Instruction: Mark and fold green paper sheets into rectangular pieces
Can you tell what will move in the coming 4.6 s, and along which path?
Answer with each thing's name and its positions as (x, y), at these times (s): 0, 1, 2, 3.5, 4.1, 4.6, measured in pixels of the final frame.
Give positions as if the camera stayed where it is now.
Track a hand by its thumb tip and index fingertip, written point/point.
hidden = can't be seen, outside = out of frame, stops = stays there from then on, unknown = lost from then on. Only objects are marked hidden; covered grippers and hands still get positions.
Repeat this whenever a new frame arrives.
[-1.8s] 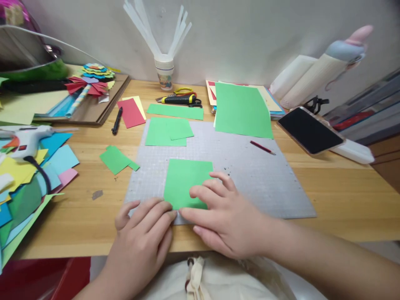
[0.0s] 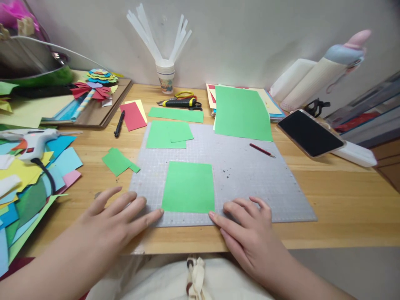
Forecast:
green paper sheet: (189, 187) (193, 189) (194, 240) (203, 182) stops
left hand: (125, 221)/(164, 215) (190, 198)/(187, 179) (152, 179)/(189, 189) (182, 194)/(177, 192) (193, 211)/(203, 203) (196, 211)/(202, 202)
right hand: (227, 226)/(212, 218) (220, 201)/(214, 184) (240, 231)/(209, 220) (223, 193)/(232, 203) (232, 197)/(228, 177) (216, 219)/(204, 204)

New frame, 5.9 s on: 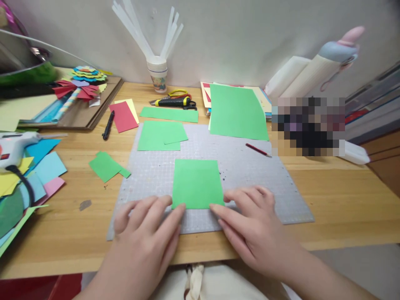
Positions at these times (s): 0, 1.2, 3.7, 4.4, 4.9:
green paper sheet: (198, 184) (198, 184) (201, 205) (199, 190) (197, 193)
left hand: (175, 223)/(183, 211) (187, 220)/(192, 217) unknown
right hand: (224, 217)/(214, 213) (235, 223)/(227, 209) (210, 180)/(205, 178) (228, 163)/(228, 155) (232, 168)/(226, 159)

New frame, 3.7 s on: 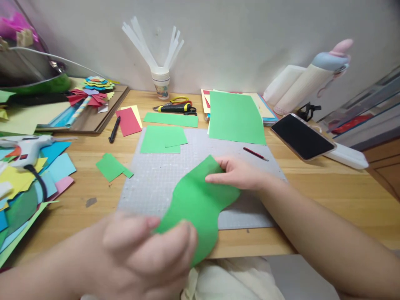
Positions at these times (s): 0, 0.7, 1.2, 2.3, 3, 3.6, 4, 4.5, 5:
green paper sheet: (197, 204) (197, 191) (195, 194) (176, 194) (171, 195) stops
green paper rectangle: hidden hidden hidden (214, 194) (223, 163) (192, 110) (210, 108) (202, 102) (173, 142)
small green paper piece: (176, 137) (176, 137) (176, 137) (176, 137) (176, 137) (176, 137) (175, 137) (155, 118) (161, 126)
right hand: (205, 180)/(201, 179) (225, 166)/(225, 159) (229, 171)/(224, 162) (235, 196)/(234, 181) (244, 165)/(244, 153) (208, 117)/(207, 112) (223, 117)/(225, 115) (211, 124)/(206, 112) (183, 148)/(184, 155)

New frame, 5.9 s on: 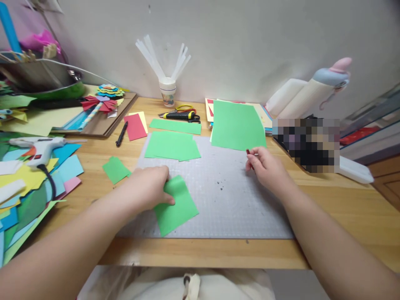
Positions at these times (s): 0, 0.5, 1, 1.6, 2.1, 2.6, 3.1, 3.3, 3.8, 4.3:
green paper sheet: (176, 207) (153, 222) (143, 282) (141, 198) (146, 207) (127, 222) (156, 210) (148, 206) (146, 206) (143, 208)
red pencil: (251, 153) (237, 159) (161, 203) (160, 192) (156, 187) (155, 190) (166, 169) (167, 168) (151, 164) (149, 166)
green paper scrap: (115, 170) (115, 170) (115, 170) (115, 170) (115, 170) (115, 170) (115, 170) (115, 170) (110, 172) (92, 177)
short narrow green paper strip: (129, 175) (129, 175) (129, 175) (129, 175) (129, 175) (129, 175) (129, 175) (129, 175) (128, 177) (105, 172)
left hand: (170, 201)/(165, 186) (154, 221)/(149, 216) (143, 255)/(127, 266) (116, 247)/(125, 230) (114, 254)/(126, 239) (111, 218)/(107, 191) (133, 231)/(143, 231) (129, 238)/(138, 230) (134, 205)/(138, 188) (107, 213)/(115, 198)
right hand: (246, 157)/(248, 159) (240, 153)/(243, 157) (151, 248)/(174, 214) (151, 201)/(167, 192) (148, 207)/(167, 199) (159, 221)/(158, 218) (166, 180)/(186, 174) (166, 182)/(184, 176) (157, 184)/(167, 176) (154, 185)/(162, 178)

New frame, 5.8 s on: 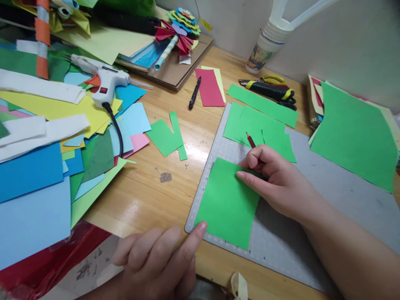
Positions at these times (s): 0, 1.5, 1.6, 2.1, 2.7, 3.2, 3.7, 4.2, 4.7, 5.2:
green paper sheet: (227, 203) (227, 203) (228, 203) (226, 202) (222, 199) (222, 199) (230, 199) (231, 195) stops
red pencil: (254, 147) (257, 142) (258, 141) (277, 136) (262, 157) (257, 159) (305, 199) (297, 263) (282, 270) (278, 269)
left hand: (181, 252)/(199, 228) (182, 248)/(199, 229) (182, 249)/(199, 229) (181, 249)/(197, 229) (185, 248)/(199, 226) (195, 255)/(207, 233) (220, 255)/(230, 230) (218, 230)/(231, 232) stops
right hand: (237, 172)/(252, 170) (237, 172)/(250, 167) (237, 172)/(249, 167) (243, 167)/(250, 162) (225, 205)/(232, 184) (223, 228)/(228, 179) (350, 198)/(293, 193) (278, 256)/(280, 263) (255, 255)/(262, 264) (251, 251)/(260, 267)

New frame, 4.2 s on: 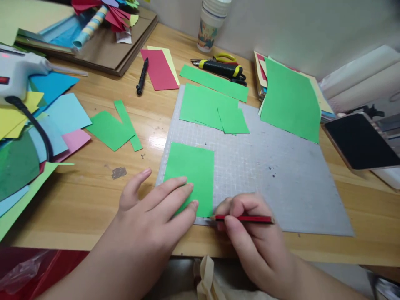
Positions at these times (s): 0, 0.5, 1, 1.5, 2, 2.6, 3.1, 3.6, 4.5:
red pencil: (242, 218) (233, 228) (230, 229) (232, 226) (254, 212) (179, 143) (181, 132) (187, 157) (187, 154)
left hand: (179, 212)/(195, 211) (179, 214)/(193, 211) (180, 215)/(193, 212) (181, 217)/(192, 214) (181, 215)/(193, 212) (192, 239)/(194, 209) (165, 205)/(175, 192) (167, 205)/(176, 192) (168, 203)/(175, 193)
right hand: (229, 218)/(230, 223) (214, 224)/(216, 229) (210, 222)/(216, 232) (214, 219)/(215, 228) (237, 206)/(237, 217) (172, 139)/(170, 144) (171, 135)/(170, 138) (173, 168)/(172, 169) (173, 164)/(174, 166)

